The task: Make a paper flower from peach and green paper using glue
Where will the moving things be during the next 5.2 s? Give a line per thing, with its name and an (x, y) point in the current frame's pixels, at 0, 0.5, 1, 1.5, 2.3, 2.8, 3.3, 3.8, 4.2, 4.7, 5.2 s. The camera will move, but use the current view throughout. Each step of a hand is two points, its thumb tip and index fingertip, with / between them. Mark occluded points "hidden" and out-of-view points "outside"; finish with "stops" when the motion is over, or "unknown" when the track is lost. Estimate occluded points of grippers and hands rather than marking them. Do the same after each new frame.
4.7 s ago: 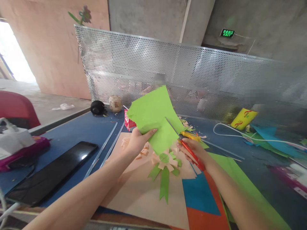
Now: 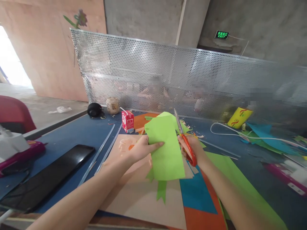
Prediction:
red and yellow handled scissors: (183, 135) (186, 135) (187, 133) (187, 132) (186, 132) (196, 130) (198, 128) (214, 131) (220, 129) (224, 132) (232, 132)
green paper sheet: (165, 148) (148, 127) (161, 122) (168, 125) stops
green paper strip: (170, 118) (168, 144) (168, 144) (168, 144) (166, 142) (175, 128) (177, 137) (195, 133) (198, 135) (206, 129) (212, 126)
left hand: (164, 143)/(164, 139) (144, 129)/(141, 128) (151, 124)/(150, 124) (154, 140)/(153, 133) (147, 133)/(149, 128) (155, 126)/(153, 124) (161, 131)/(159, 128) (143, 132)/(150, 131) (144, 132)/(147, 135) (169, 114)/(169, 114) (167, 123)/(172, 119)
right hand: (177, 137)/(180, 143) (178, 138)/(182, 142) (182, 135)/(184, 139) (182, 134)/(184, 139) (182, 135)/(184, 138) (185, 131)/(189, 128) (187, 131)/(190, 132) (205, 124)/(210, 128) (208, 124)/(212, 126) (218, 122)/(221, 126) (226, 122)/(231, 128)

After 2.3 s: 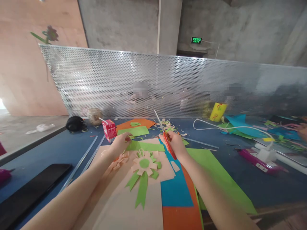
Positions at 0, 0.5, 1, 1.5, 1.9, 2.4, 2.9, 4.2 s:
red and yellow handled scissors: (165, 134) (174, 130) (173, 129) (188, 129) (192, 127) (198, 128) (204, 128) (205, 128)
green paper strip: (146, 146) (148, 132) (148, 140) (169, 134) (171, 135) (180, 128) (186, 125) (186, 122)
left hand: (130, 140)/(132, 135) (134, 132)/(132, 130) (138, 137)/(137, 135) (126, 140)/(134, 137) (129, 140)/(133, 142) (151, 119)/(151, 118) (151, 127)/(157, 123) (151, 127)/(155, 125)
right hand: (161, 137)/(164, 140) (164, 133)/(168, 130) (163, 133)/(168, 133) (180, 124)/(184, 127) (181, 124)/(186, 125) (191, 120)/(195, 123) (198, 119)/(203, 124) (199, 118)/(204, 124)

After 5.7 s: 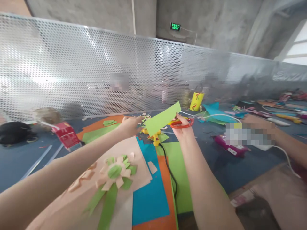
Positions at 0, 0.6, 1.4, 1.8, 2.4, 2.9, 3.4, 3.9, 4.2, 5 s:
red and yellow handled scissors: (183, 121) (179, 123) (174, 121) (140, 117) (143, 120) (139, 122) (122, 137) (125, 137) (126, 136) (131, 130)
green paper strip: (163, 119) (160, 121) (151, 125) (116, 140) (121, 149) (114, 149) (104, 152) (104, 137) (104, 139) (116, 144)
left hand: (143, 128)/(146, 120) (154, 168)/(159, 150) (142, 120)/(135, 115) (85, 142)/(93, 140) (109, 175)/(112, 173) (108, 170)/(106, 176) (95, 158)/(97, 165) (99, 164)/(103, 164) (99, 162)/(102, 165) (99, 171)/(95, 176)
right hand: (176, 113)/(181, 117) (173, 113)/(178, 120) (164, 116)/(169, 119) (123, 130)/(134, 124) (127, 130)/(137, 124) (123, 132)/(131, 128) (107, 154)/(115, 147) (107, 154)/(117, 143) (110, 153)/(117, 144) (115, 146)/(123, 137)

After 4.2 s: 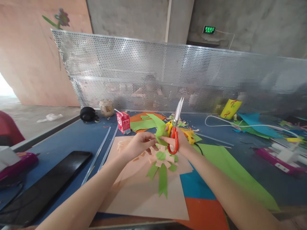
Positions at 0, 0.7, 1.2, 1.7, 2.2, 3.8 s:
red and yellow handled scissors: (174, 127) (178, 123) (179, 123) (175, 131) (173, 129) (175, 137)
green paper strip: (159, 126) (165, 132) (167, 127) (157, 122) (149, 123) (131, 114)
left hand: (159, 141)/(159, 144) (162, 147)/(159, 149) (171, 190)/(184, 198) (153, 134)/(152, 150) (149, 131)/(148, 135) (139, 122)/(138, 119)
right hand: (161, 138)/(166, 132) (165, 133)/(170, 128) (168, 132)/(172, 126) (164, 140)/(168, 133) (163, 139)/(166, 133) (170, 145)/(176, 144)

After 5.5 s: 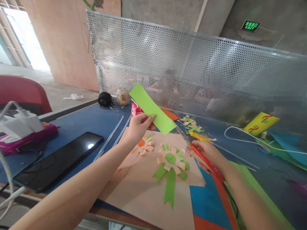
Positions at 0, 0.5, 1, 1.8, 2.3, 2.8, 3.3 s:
green paper strip: (153, 109) (154, 110) (155, 112) (157, 113) (159, 116) (159, 116) (161, 118)
left hand: (155, 116)/(155, 122) (157, 118)/(156, 123) (159, 119)/(159, 124) (160, 120)/(156, 128) (162, 122)/(159, 129) (163, 123)/(159, 130) (164, 125)/(160, 132)

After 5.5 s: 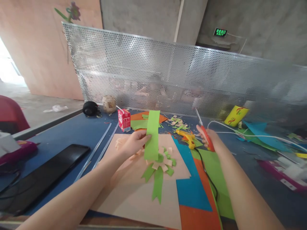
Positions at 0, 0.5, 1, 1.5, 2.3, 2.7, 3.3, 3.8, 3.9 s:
green paper strip: (153, 135) (131, 116) (134, 116) stops
left hand: (152, 136)/(152, 140) (135, 120)/(135, 120) (139, 121)/(139, 120) stops

